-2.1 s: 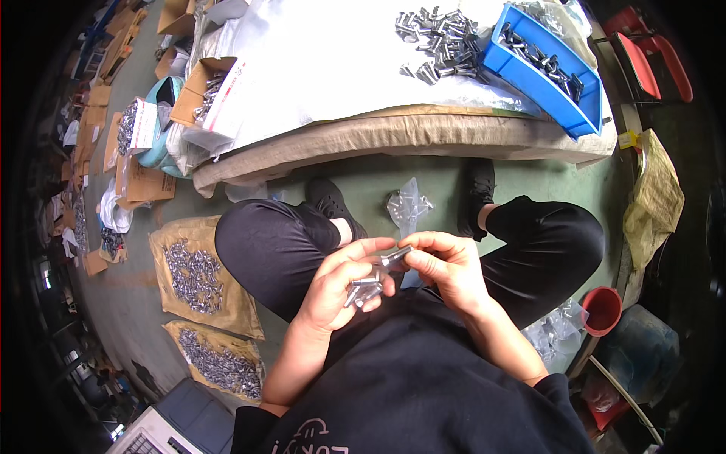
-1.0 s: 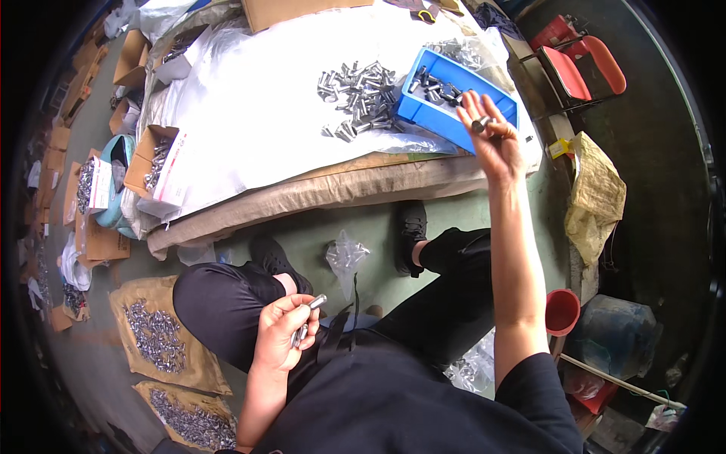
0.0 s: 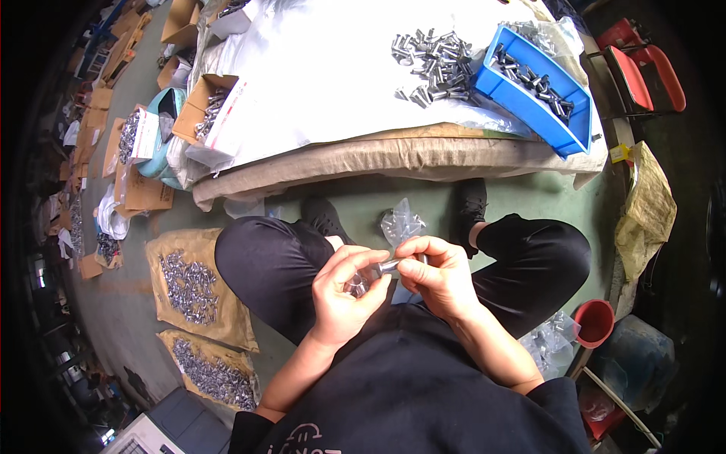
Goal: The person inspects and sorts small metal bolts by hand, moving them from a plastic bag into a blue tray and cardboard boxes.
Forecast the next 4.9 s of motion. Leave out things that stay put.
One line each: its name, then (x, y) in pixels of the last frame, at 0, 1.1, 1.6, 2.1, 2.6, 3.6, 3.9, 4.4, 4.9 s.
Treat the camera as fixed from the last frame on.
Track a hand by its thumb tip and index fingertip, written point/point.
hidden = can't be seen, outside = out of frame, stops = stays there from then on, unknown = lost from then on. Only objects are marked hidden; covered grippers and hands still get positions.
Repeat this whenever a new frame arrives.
handful of steel bolts: (358, 283) (364, 297) (358, 309) (353, 281) (358, 303) (357, 305) (357, 305) (355, 299) (240, 210)
left hand: (384, 277)/(381, 256) (358, 265)/(384, 236) (365, 270)/(380, 272) (383, 278)/(375, 257) (359, 268)/(369, 233) (363, 269)/(376, 268) (363, 268)/(375, 267) (371, 274)/(376, 259) (228, 162)/(239, 156)
right hand: (402, 265)/(400, 251) (390, 282)/(382, 268) (406, 272)/(397, 257) (403, 273)/(395, 253) (428, 269)/(414, 264) (397, 273)/(393, 258) (397, 274)/(394, 259) (400, 275)/(396, 258) (410, 262)/(404, 249)

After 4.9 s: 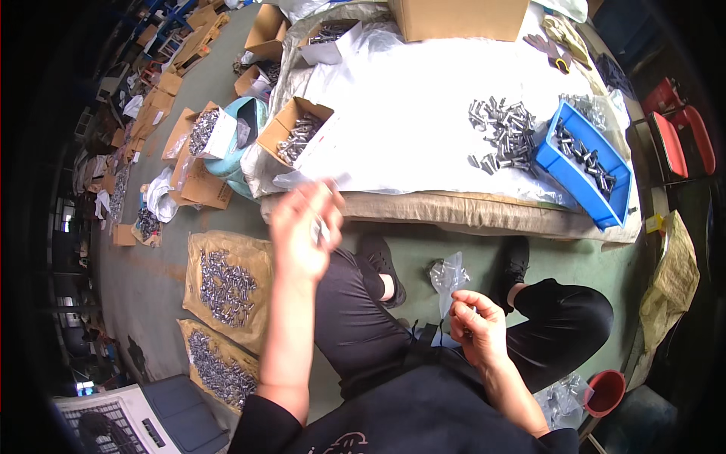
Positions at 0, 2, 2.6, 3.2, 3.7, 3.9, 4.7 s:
handful of steel bolts: (321, 233) (411, 311) (419, 308) (453, 312) (454, 314) (457, 324) (463, 318)
left hand: (319, 188)/(328, 185) (432, 313)/(436, 288) (410, 284)/(417, 260) (420, 300)/(425, 287) (429, 314)/(431, 294) (419, 309)/(425, 279) (415, 303)/(421, 292)
right hand: (459, 306)/(455, 294) (456, 310)/(455, 292) (426, 321)/(430, 306) (442, 313)/(442, 299) (452, 311)/(448, 298) (466, 306)/(453, 304) (443, 314)/(442, 297)

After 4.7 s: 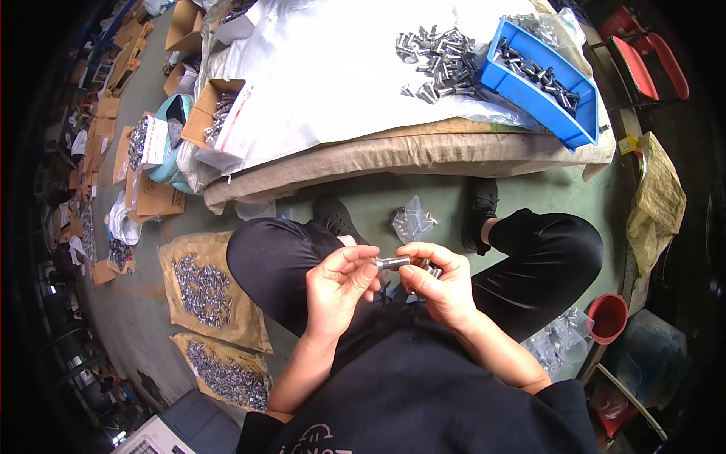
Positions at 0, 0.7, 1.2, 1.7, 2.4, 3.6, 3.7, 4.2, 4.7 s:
handful of steel bolts: (429, 271) (428, 282) (441, 245) hidden hidden hidden hidden hidden hidden
handful of steel bolts: hidden hidden hidden hidden hidden (420, 41) (420, 41) (408, 51) (399, 53)
left hand: (369, 264)/(375, 250) (397, 282)/(406, 271) (412, 241)/(400, 235) (412, 224)/(414, 228) (416, 176)/(416, 167) (443, 70)/(432, 51) (443, 71)/(432, 51) (435, 69)/(434, 52) (398, 40)/(400, 30)
right hand: (404, 271)/(400, 251) (430, 254)/(415, 252) (438, 222)/(432, 224) (423, 215)/(420, 217) (444, 238)/(441, 224) (422, 253)/(412, 241) (421, 253)/(412, 241) (420, 253)/(416, 247) (423, 256)/(417, 248)

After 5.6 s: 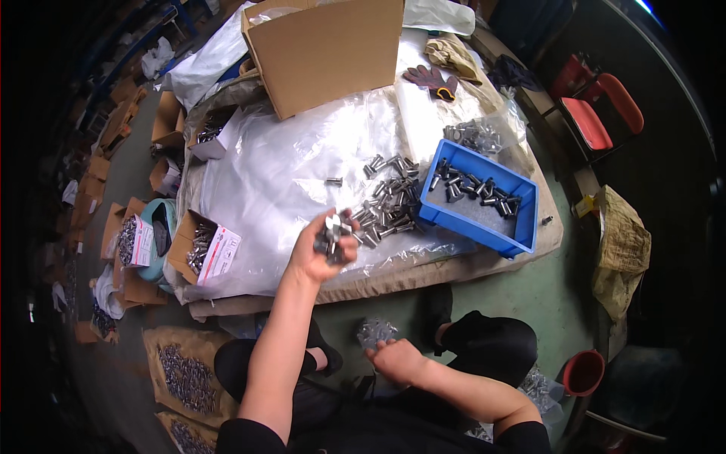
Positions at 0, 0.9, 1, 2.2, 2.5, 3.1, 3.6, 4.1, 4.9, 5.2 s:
handful of steel bolts: (334, 237) (356, 398) (356, 398) (358, 402) (357, 413) (354, 425) (350, 429) stops
left hand: (330, 212)/(349, 212) (360, 373)/(381, 383) (354, 373)/(375, 375) (373, 401)/(365, 396) (375, 419)/(380, 404) (367, 429)/(380, 387) (365, 424)/(386, 394) (363, 423)/(372, 389) (360, 440)/(364, 391) (355, 431)/(363, 392)
right hand: (381, 361)/(375, 354) (381, 371)/(377, 364) (379, 378)/(380, 367) (366, 415)/(361, 398) (374, 413)/(375, 404) (375, 419)/(361, 408) (384, 421)/(372, 410) (382, 398)/(370, 398) (383, 417)/(379, 416) (371, 430)/(372, 419)

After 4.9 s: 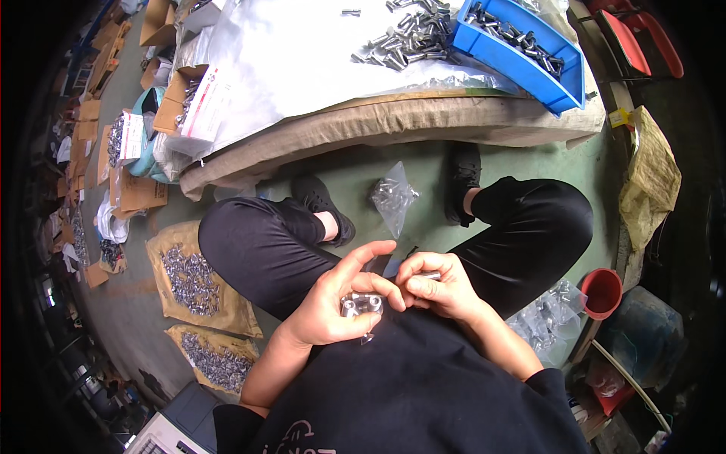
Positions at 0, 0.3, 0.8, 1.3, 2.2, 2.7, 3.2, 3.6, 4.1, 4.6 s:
handful of steel bolts: (361, 305) (361, 302) (347, 305) (356, 303) (371, 256) (373, 272) (363, 274) (354, 273) (367, 281) (365, 273)
left hand: (380, 320)/(388, 243) (372, 307)/(387, 243) (354, 280)/(378, 266) (361, 282)/(382, 271) (365, 218)/(384, 211) (372, 230)/(394, 229) (362, 241)/(382, 230) (349, 244)/(382, 222) (364, 245)/(397, 231) (357, 233)/(387, 237)
right hand: (411, 284)/(405, 285) (395, 303)/(397, 285) (405, 270)/(399, 259) (419, 257)/(405, 249) (415, 227)/(411, 206) (397, 250)/(392, 228) (430, 236)/(421, 238) (393, 261)/(391, 238) (379, 261)/(380, 249) (427, 245)/(427, 246)

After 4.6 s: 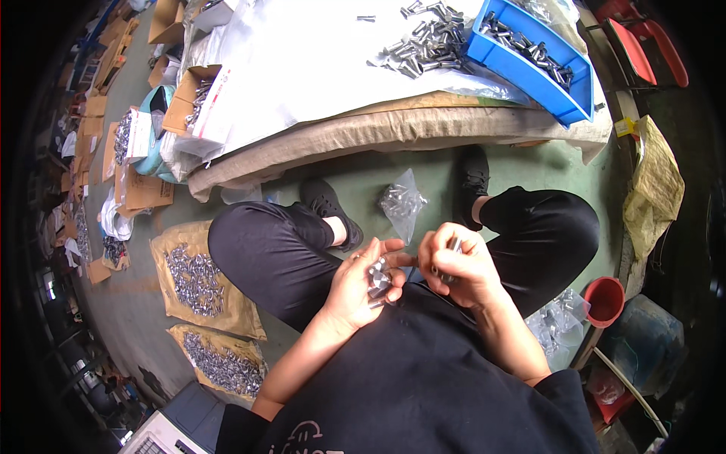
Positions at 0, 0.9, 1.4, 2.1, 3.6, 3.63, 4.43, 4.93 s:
handful of steel bolts: (378, 279) (384, 290) (380, 283) (386, 288) (378, 272) (381, 271) (298, 184) (339, 245)
left hand: (370, 240)/(400, 245) (374, 244)/(402, 260) (363, 238)/(398, 249) (368, 239)/(404, 252) (374, 251)/(386, 247) (377, 253)/(389, 250) (302, 180)/(302, 153) (356, 232)/(343, 192)
right hand: (441, 254)/(440, 254) (401, 276)/(398, 262) (411, 270)/(413, 263) (409, 287)/(392, 270) (391, 160)/(391, 169) (378, 141)/(379, 150) (317, 85)/(319, 85) (362, 239)/(357, 214)

